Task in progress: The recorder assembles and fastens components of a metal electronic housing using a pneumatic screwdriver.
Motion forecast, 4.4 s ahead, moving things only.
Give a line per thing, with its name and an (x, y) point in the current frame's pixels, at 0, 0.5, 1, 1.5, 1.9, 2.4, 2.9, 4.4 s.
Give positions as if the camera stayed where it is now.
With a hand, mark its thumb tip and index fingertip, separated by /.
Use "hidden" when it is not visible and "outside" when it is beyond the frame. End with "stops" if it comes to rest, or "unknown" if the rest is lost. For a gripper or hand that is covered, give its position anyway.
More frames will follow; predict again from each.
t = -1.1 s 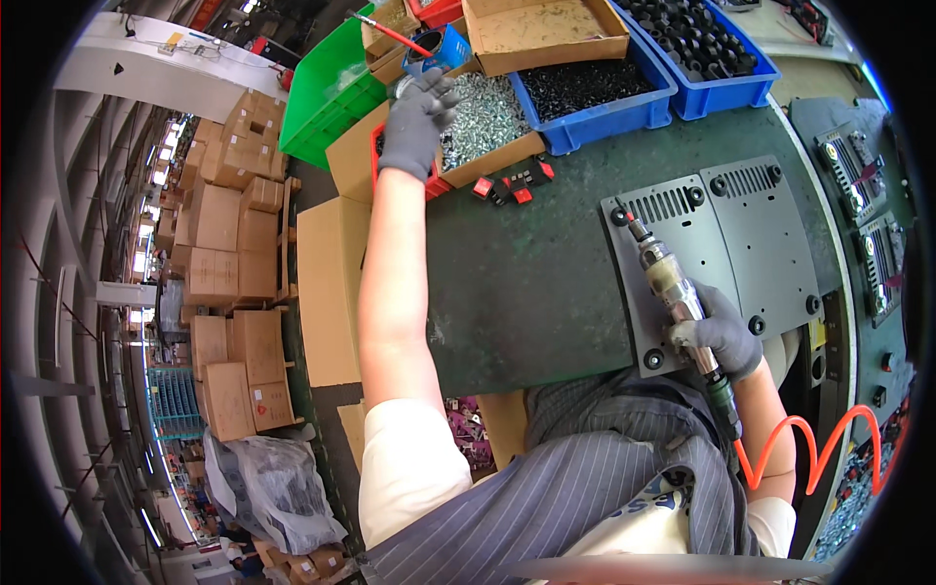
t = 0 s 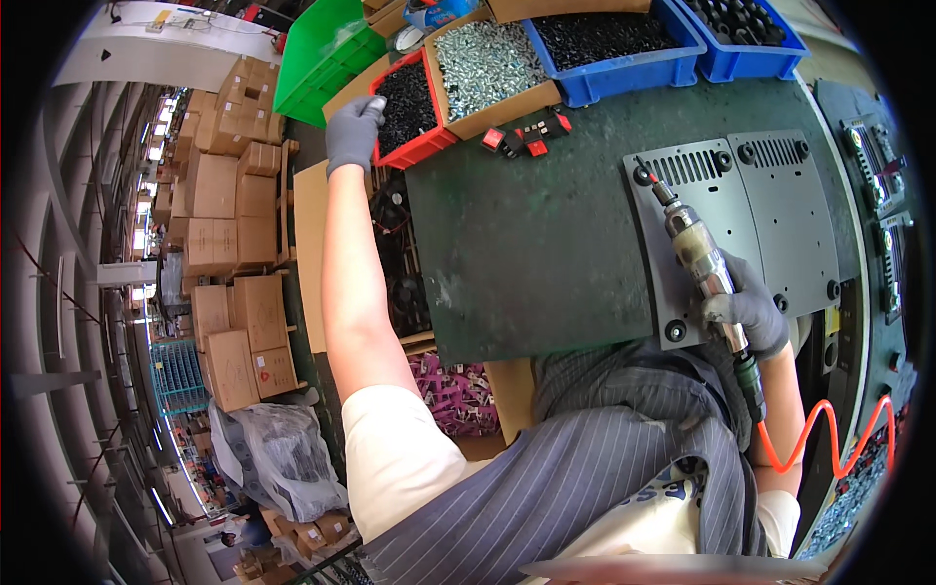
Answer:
pneumatic screwdriver with orange hose: (705, 266) (722, 306) (759, 385) (761, 401) (768, 426) (758, 414) (759, 410) (743, 365)
small black screw: hidden hidden (730, 249) (756, 285) (767, 316) (758, 313) hidden hidden
left hand: (386, 98)/(387, 98) (575, 152)/(594, 140) (706, 220)/(727, 241) (760, 260)/(758, 278) (710, 228)/(728, 206) (681, 201)/(703, 196) (694, 211)/(711, 197) (713, 224)/(729, 241)
right hand: (717, 308)/(697, 276) (724, 369)/(706, 301) (742, 447)/(751, 373) (740, 453)/(759, 381) (751, 477)/(761, 414) (743, 451)/(753, 400) (744, 441)/(758, 393) (726, 415)/(737, 350)

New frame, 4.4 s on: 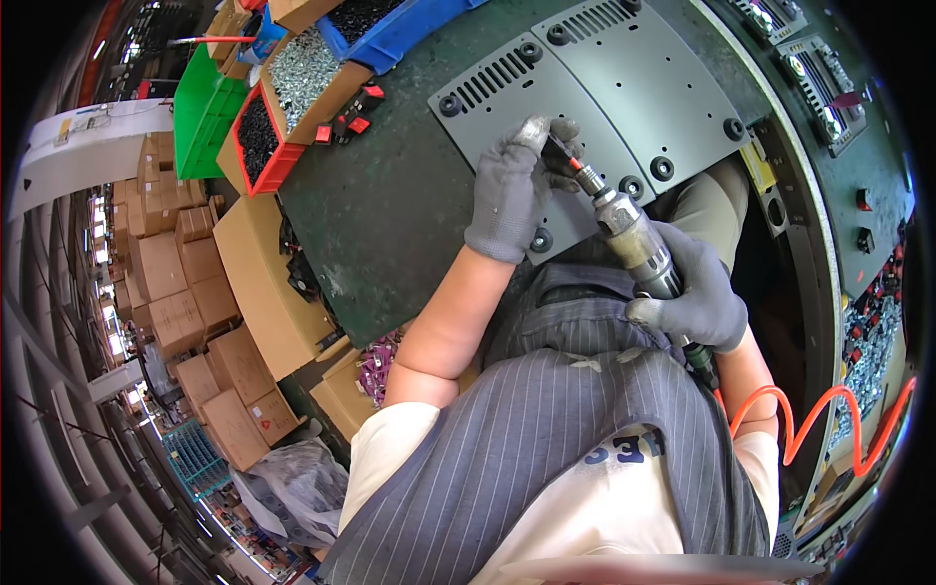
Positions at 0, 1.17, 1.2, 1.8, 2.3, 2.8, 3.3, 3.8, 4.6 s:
pneumatic screwdriver with orange hose: (643, 253) (683, 292) (690, 287) (795, 351) (771, 332) (754, 323) (767, 315) (832, 328) (840, 215)
gray vented metal housing panel: (534, 146) (537, 149) (536, 146) (582, 94) (551, 110) (557, 108) (561, 102) (543, 127) (539, 124)
small black screw: (553, 139) (586, 133) (594, 123) (667, 130) (610, 148) (613, 148) (615, 142) hidden hidden
left hand: (537, 119)/(570, 129) (560, 266)/(542, 260) (561, 268)/(542, 262) (611, 180)/(563, 162) (589, 176)/(554, 144) (593, 179)/(570, 143) (593, 176)/(575, 137) (587, 178)/(584, 144) (567, 167)/(554, 124)
right hand: (637, 315)/(634, 240) (679, 336)/(648, 259) (687, 334)/(653, 256) (753, 393)/(718, 299) (721, 388)/(690, 289) (713, 382)/(688, 286) (704, 380)/(706, 280) (803, 309)/(796, 309) (692, 215)/(673, 203)

